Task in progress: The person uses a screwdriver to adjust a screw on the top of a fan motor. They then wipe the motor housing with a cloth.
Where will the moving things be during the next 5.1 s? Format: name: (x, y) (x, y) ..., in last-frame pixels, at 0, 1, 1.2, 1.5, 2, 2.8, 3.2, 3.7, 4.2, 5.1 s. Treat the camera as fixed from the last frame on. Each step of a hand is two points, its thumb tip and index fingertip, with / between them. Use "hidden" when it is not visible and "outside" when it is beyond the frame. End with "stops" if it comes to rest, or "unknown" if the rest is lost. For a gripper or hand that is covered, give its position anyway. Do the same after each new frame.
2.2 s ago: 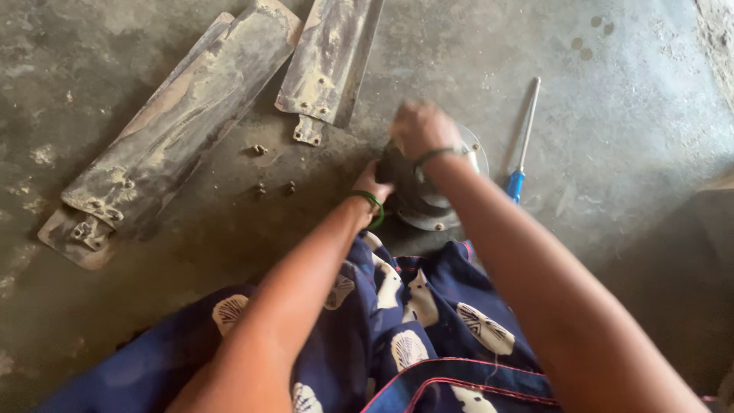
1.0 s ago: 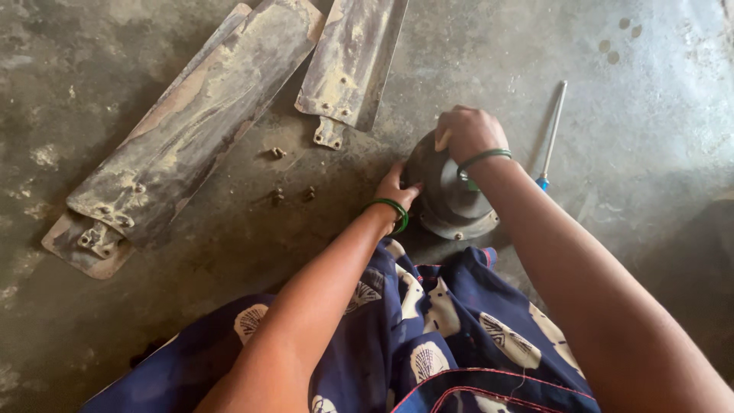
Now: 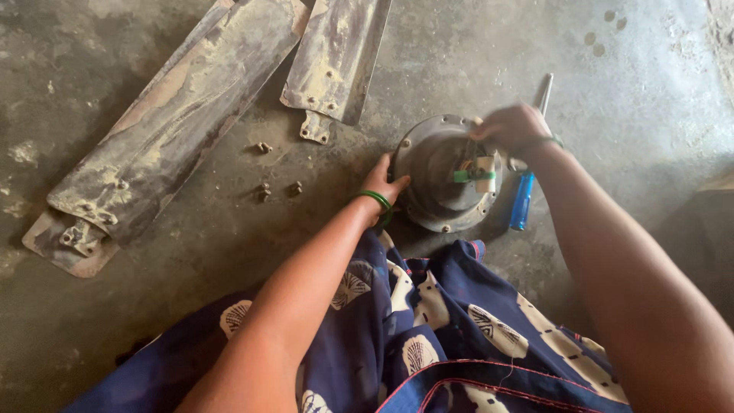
round grey fan motor: (445, 173) (439, 169) (437, 169) (435, 173) (441, 171) (430, 168) stops
small beige cloth: (477, 126) (484, 159) (485, 165) (487, 177) (499, 164) (498, 188) (505, 203) (498, 201) (487, 197) (487, 179)
left hand: (408, 182)/(400, 161) (397, 151)/(387, 133) (393, 162)/(380, 148) (395, 193)/(379, 188) (397, 171)/(376, 153) (387, 168)/(365, 154) (385, 166)/(362, 152) (382, 167)/(371, 154) (384, 165)/(369, 150) (389, 166)/(369, 148)
right hand: (479, 137)/(478, 133) (495, 163)/(488, 156) (493, 174)/(494, 160) (487, 174)/(488, 164) (500, 164)/(491, 158) (498, 199)/(491, 191) (505, 210)/(499, 203) (499, 213)/(495, 208) (493, 200)/(490, 192) (471, 206)/(455, 206)

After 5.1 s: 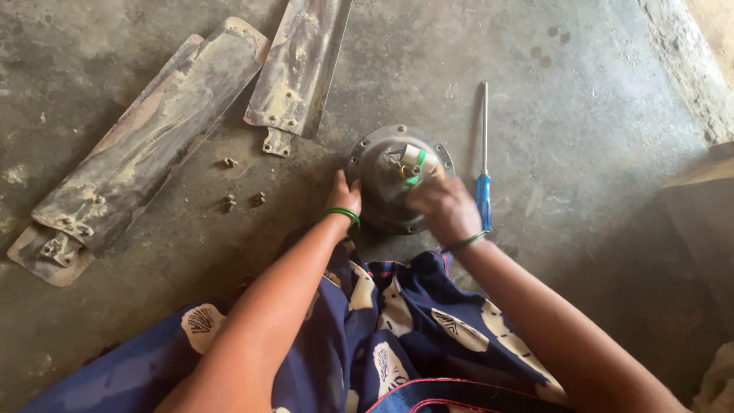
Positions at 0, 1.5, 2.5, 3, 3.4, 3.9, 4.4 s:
small beige cloth: (436, 176) (437, 202) (432, 220) (430, 227) (423, 136) (432, 170) (427, 161)
left hand: (358, 177)/(341, 165) (367, 182)/(348, 168) (362, 182)/(342, 170) (364, 193)/(342, 192) (357, 150)/(349, 147) (357, 162)/(347, 153) (361, 176)/(346, 171)
right hand: (426, 201)/(412, 202) (443, 205)/(428, 204) (436, 208)/(427, 201) (431, 217)/(428, 215) (425, 143)/(419, 134) (440, 193)/(427, 162) (437, 173)/(425, 158)

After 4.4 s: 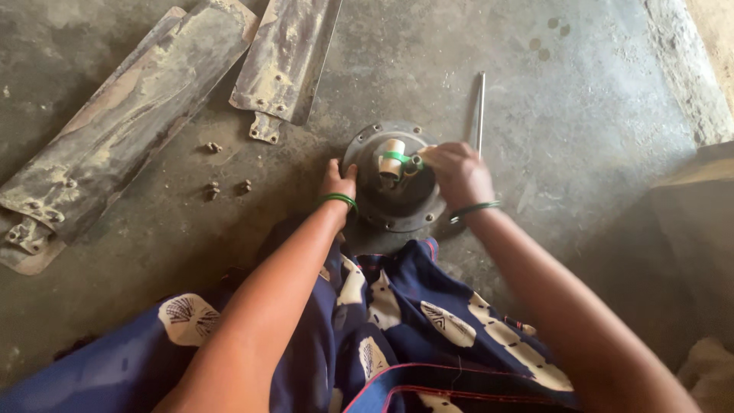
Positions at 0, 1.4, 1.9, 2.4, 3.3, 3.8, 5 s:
small beige cloth: (428, 154) (452, 151) (452, 142) (452, 163) (444, 149) (466, 176) (400, 118)
left hand: (355, 164)/(340, 158) (353, 165)/(344, 160) (354, 166)/(345, 160) (357, 179)/(344, 182) (361, 152)/(354, 141) (356, 162)/(342, 148) (356, 162)/(346, 146)
right hand: (437, 167)/(425, 151) (434, 187)/(419, 178) (438, 179)/(423, 171) (458, 178)/(450, 176) (448, 161)/(437, 156) (467, 174)/(458, 168) (408, 128)/(400, 125)

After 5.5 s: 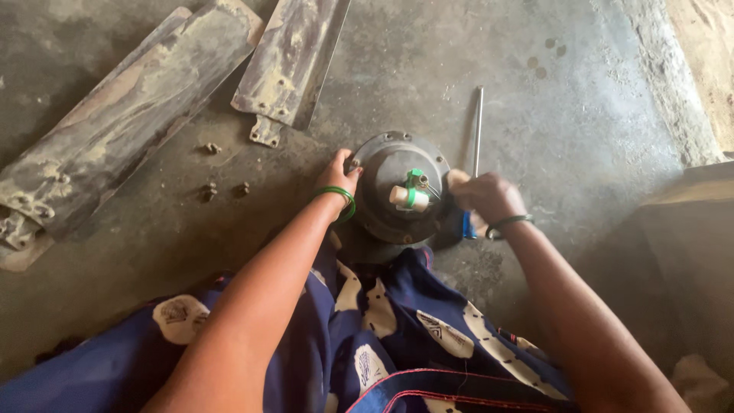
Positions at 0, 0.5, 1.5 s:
small beige cloth: (460, 186) (462, 166) (452, 173)
right hand: (470, 196)/(468, 198) (460, 162)/(462, 163) (450, 188)/(444, 176)

